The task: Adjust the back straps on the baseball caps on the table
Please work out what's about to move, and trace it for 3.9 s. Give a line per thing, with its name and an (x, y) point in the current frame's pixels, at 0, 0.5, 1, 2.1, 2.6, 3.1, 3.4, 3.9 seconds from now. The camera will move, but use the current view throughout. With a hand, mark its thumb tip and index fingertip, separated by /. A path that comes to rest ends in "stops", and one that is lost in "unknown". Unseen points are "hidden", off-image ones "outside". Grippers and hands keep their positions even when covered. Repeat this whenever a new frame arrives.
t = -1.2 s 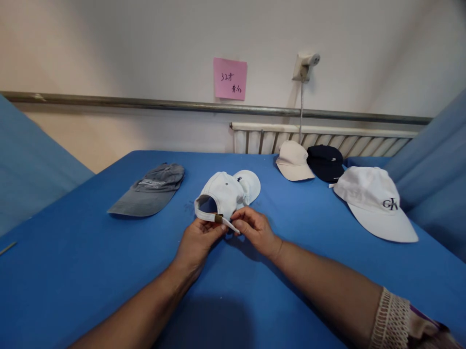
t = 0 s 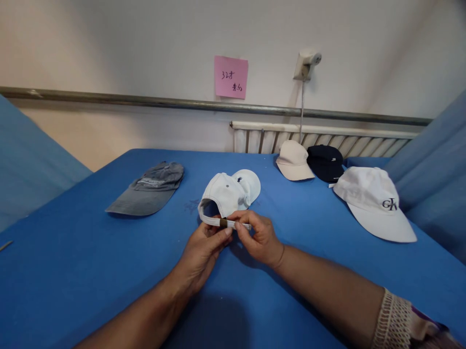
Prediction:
left hand: (235, 230)/(229, 217) (236, 226)/(227, 216) (233, 225)/(223, 218) (230, 223)/(227, 218) (229, 223)/(226, 218) (228, 221)/(224, 217) (223, 217)/(223, 215) (219, 215)/(223, 215)
right hand: (238, 228)/(233, 227) (235, 230)/(234, 235) (237, 230)/(239, 236) (238, 221)/(238, 228) (239, 219)/(239, 224) (236, 223)/(239, 229) (238, 220)/(240, 226) (238, 217)/(241, 222)

